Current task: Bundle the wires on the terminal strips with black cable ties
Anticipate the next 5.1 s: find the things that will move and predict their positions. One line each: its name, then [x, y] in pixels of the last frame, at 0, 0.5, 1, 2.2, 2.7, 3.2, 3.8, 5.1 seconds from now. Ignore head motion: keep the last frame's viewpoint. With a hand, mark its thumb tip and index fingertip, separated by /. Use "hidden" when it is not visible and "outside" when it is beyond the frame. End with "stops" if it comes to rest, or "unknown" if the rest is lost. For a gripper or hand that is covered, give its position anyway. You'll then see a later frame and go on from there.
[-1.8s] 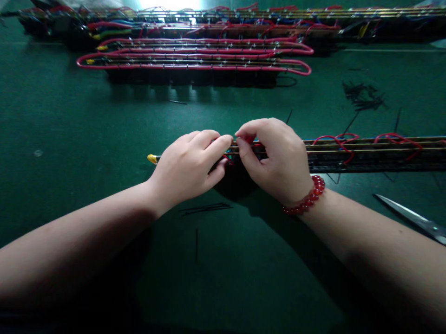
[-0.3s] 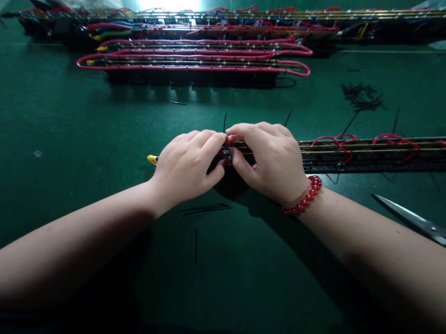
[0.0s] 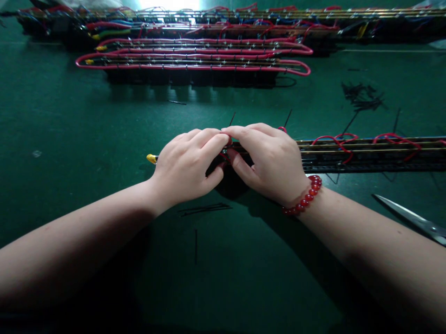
black cable tie: [231, 122] [228, 127] [230, 139] [232, 139] [234, 138] [223, 124] stops
right hand: [231, 150]/[220, 133] [234, 148]/[219, 123] [237, 142]/[227, 142] [242, 138]/[235, 143] [238, 140]/[237, 134] [212, 209]/[217, 195] [215, 200]/[218, 198] [234, 162]/[231, 166]

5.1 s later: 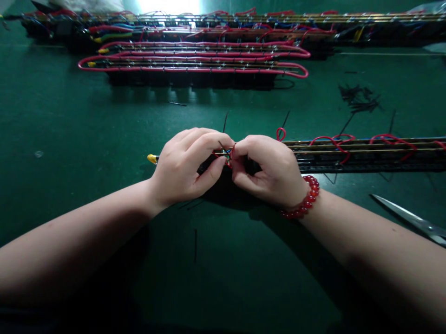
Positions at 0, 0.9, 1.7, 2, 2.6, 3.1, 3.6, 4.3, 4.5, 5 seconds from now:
black cable tie: [224, 149] [220, 153] [221, 150] [221, 157] [229, 149] [228, 151] [233, 148] [237, 145] [237, 144] [234, 149]
left hand: [219, 159]/[231, 147] [210, 141]/[218, 150] [214, 140]/[219, 150] [213, 142]/[219, 152] [216, 153]/[228, 149] [217, 154]/[228, 154] [219, 156]/[224, 157] stops
right hand: [234, 162]/[230, 166] [236, 164]/[220, 169] [238, 160]/[218, 157] [232, 175]/[217, 172] [235, 150]/[229, 149] [236, 151]/[228, 154] [239, 145]/[236, 144] [241, 146]/[235, 143] [241, 147]/[231, 147] [241, 146]/[232, 148]

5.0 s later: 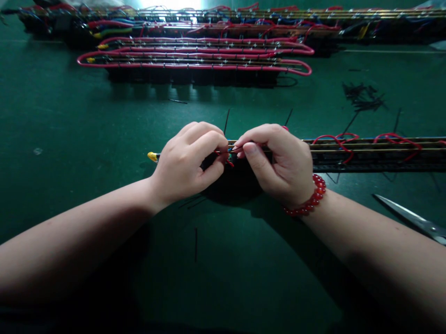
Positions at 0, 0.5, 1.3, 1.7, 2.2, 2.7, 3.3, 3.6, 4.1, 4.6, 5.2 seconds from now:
black cable tie: [236, 148] [235, 143] [234, 145] [235, 144] [231, 143] [229, 148] [234, 144] [238, 140] [238, 142] [237, 140] [249, 129]
left hand: [219, 155]/[225, 155] [220, 154]/[225, 156] [222, 157]/[223, 159] [222, 158]/[223, 161] [223, 160]/[227, 161] [221, 145]/[220, 154] [221, 153]/[224, 157] [222, 154]/[224, 157] [221, 149]/[225, 153] [221, 152]/[225, 154] [228, 158]/[227, 151]
right hand: [243, 144]/[234, 147] [240, 145]/[230, 146] [239, 149]/[227, 150] [238, 148]/[229, 150] [237, 150]/[229, 153] [232, 151]/[227, 153] [237, 143]/[239, 141] [240, 141]/[244, 137] [238, 144]/[246, 138] [233, 148]/[242, 137] [256, 115]/[266, 113]

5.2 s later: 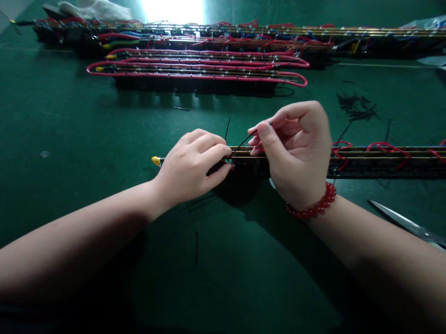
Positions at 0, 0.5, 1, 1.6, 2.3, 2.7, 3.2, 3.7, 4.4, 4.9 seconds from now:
black cable tie: [249, 136] [250, 135] [238, 142] [237, 146] [237, 149] [236, 148] [236, 148] [237, 146] stops
right hand: [257, 124]/[266, 122] [258, 123]/[267, 124] [240, 141]/[247, 138] [239, 145]/[243, 141] [234, 151]/[235, 154] [235, 151]/[235, 153] [236, 151]/[234, 152] [237, 149]/[237, 150] [241, 144]/[238, 146] [238, 149]/[235, 150]

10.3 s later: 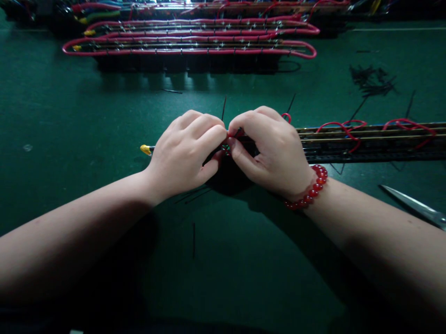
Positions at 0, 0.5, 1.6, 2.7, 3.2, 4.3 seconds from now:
black cable tie: [230, 132] [230, 133] [235, 131] [254, 114] [243, 119] [232, 131]
left hand: [217, 150]/[224, 143] [218, 149]/[226, 143] [217, 150]/[225, 143] [222, 152]/[224, 144] [219, 152]/[226, 142] [223, 158]/[222, 159]
right hand: [234, 139]/[226, 140] [234, 139]/[227, 140] [233, 136]/[226, 141] [248, 115]/[244, 120] [240, 123]/[232, 127] [231, 135]/[232, 143]

